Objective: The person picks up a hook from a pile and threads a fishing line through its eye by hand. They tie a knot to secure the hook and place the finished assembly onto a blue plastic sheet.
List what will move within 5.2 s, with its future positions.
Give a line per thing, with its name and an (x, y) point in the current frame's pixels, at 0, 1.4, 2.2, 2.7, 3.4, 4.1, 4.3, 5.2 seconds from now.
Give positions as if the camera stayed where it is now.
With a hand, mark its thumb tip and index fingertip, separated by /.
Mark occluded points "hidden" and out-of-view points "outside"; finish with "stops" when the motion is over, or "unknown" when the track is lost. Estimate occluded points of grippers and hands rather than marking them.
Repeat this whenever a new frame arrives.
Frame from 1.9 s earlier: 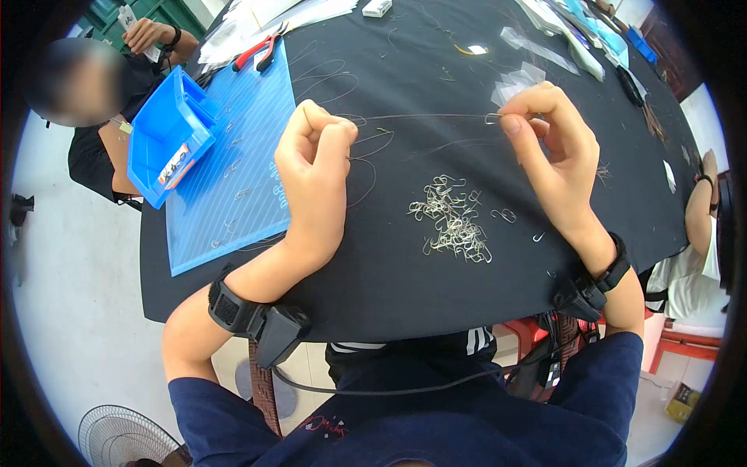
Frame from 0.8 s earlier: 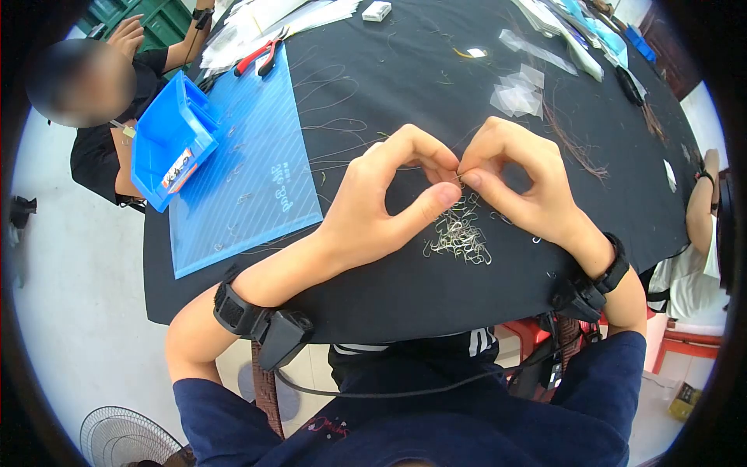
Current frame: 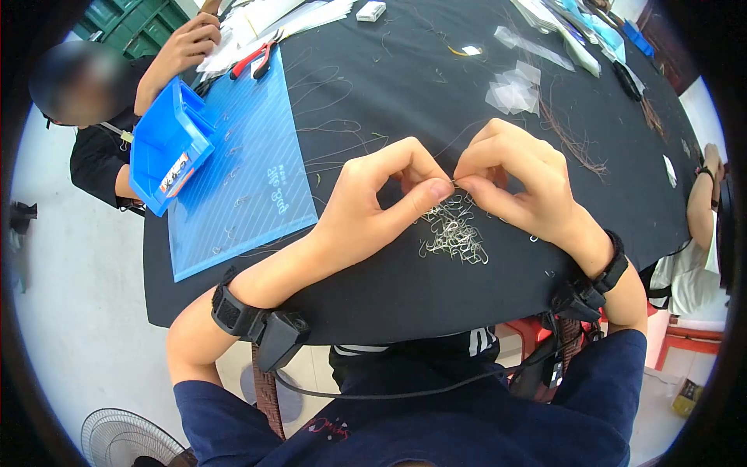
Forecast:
small metal fishing hook: (454, 183) (452, 171) (459, 170) (445, 158) (480, 240) (471, 316) stops
thin brown fishing line: (458, 140) (452, 137) (459, 134) (460, 156) (468, 120) (413, 177) (399, 191) (446, 166)
left hand: (443, 186)/(435, 190) (437, 176)/(432, 171) (444, 183)/(443, 171) (431, 164)/(430, 156) (465, 241)/(461, 232) (462, 314)/(462, 308) stops
right hand: (464, 180)/(466, 171) (462, 173)/(463, 159) (472, 168)/(474, 163) (464, 200)/(444, 194) (453, 209)/(416, 177) (457, 216)/(418, 230) (458, 218)/(414, 222) (455, 255)/(396, 228)

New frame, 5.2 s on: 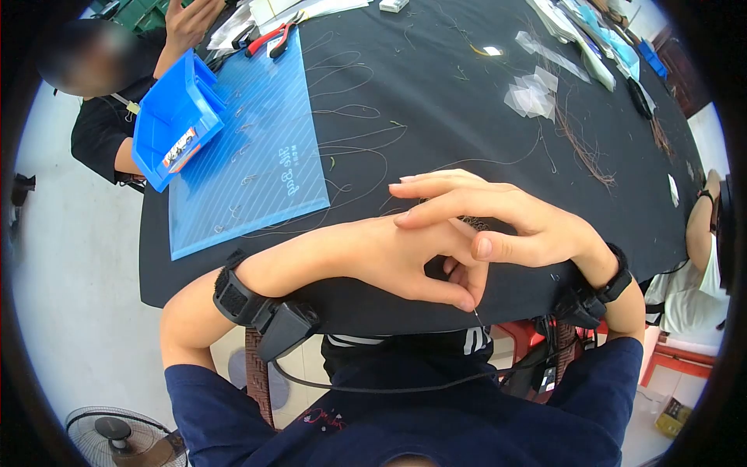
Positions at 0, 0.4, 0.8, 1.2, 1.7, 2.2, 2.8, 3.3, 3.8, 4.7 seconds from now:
small metal fishing hook: (476, 313) (473, 314) (475, 313) (474, 311) (474, 310) (467, 239) (449, 141) (471, 173) (476, 182) (479, 189)
thin brown fishing line: (467, 161) (457, 162) (433, 138) (474, 148) (509, 159) (479, 121) (501, 147) (485, 156) (495, 175) (499, 187)
left hand: (470, 308)/(464, 305) (467, 310)/(464, 306) (468, 310)/(461, 306) (467, 309)/(465, 303) (465, 307)/(465, 299) (466, 194)/(456, 186) (440, 150)/(426, 155) (446, 173)/(448, 170) (450, 184)/(456, 183) (455, 191)/(461, 190)
right hand: (474, 250)/(412, 219) (481, 225)/(420, 218) (498, 230)/(431, 224) (536, 177)/(462, 174) (546, 82)/(526, 66) (581, 69)/(570, 60) (592, 75)/(586, 70) (514, 138)/(515, 126) (523, 187)/(524, 171) unknown

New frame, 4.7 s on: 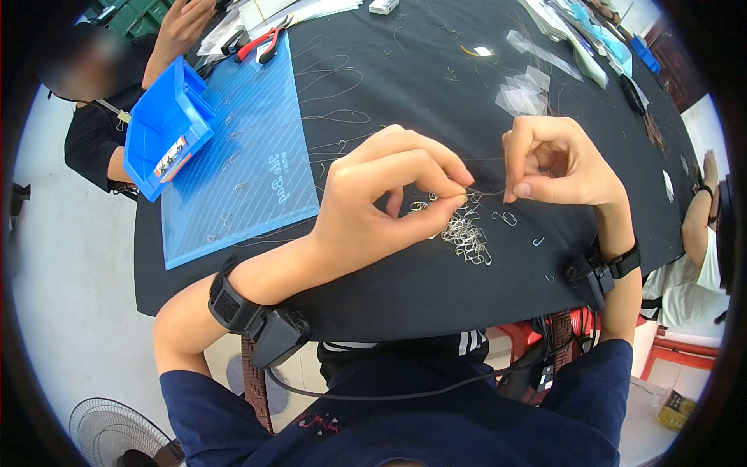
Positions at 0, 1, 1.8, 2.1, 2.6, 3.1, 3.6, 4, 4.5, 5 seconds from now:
small metal fishing hook: (469, 194) (465, 183) (468, 198) (474, 204) (459, 170) (475, 219) (470, 194) (464, 175) stops
thin brown fishing line: (489, 191) (475, 182) (488, 175) (472, 180) (470, 152) (467, 152) (497, 174) (495, 184) (492, 186) (473, 149)
left hand: (445, 196)/(450, 196) (439, 189)/(441, 191) (444, 201)/(444, 204) (447, 210)/(444, 208) (442, 180)/(439, 179) (454, 221)/(457, 219) (451, 197)/(444, 199) (443, 181)/(441, 186) (443, 185)/(440, 188) (446, 189)/(435, 190)

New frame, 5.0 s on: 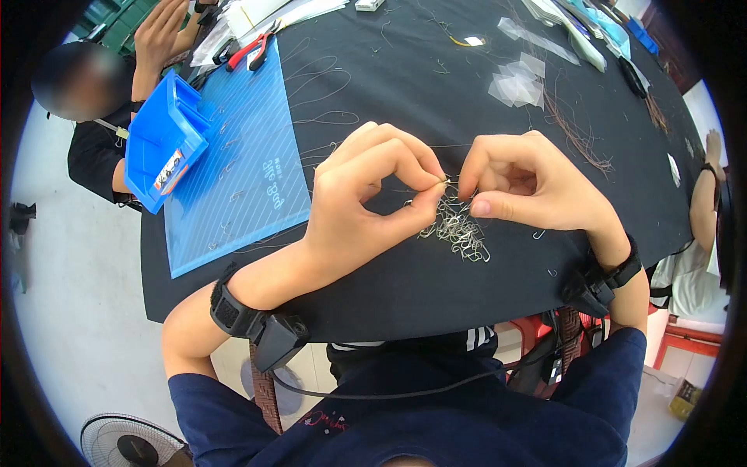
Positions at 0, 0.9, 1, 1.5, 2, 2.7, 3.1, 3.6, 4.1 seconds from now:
small metal fishing hook: (448, 181) (441, 169) (441, 171) (450, 182) (442, 172) (463, 210) (455, 199) (448, 178) (463, 221)
thin brown fishing line: (455, 147) (453, 145) (457, 167) (461, 163) (472, 177) (476, 173) (460, 144) (471, 147) (475, 185)
left hand: (429, 191)/(415, 193) (422, 177)/(412, 180) (423, 179)/(413, 182) (432, 192)/(420, 197) (424, 181)/(415, 183) (439, 215)/(432, 219) (437, 208)/(424, 209) (428, 189)/(423, 190) (442, 223)/(438, 224)
right hand: (470, 210)/(477, 198) (469, 199)/(482, 199) (473, 167)/(483, 169) (475, 157)/(483, 158) (497, 197)/(504, 195) (487, 152)/(493, 154) (469, 204)/(476, 197) (479, 244)/(485, 239) (489, 166)/(492, 162)

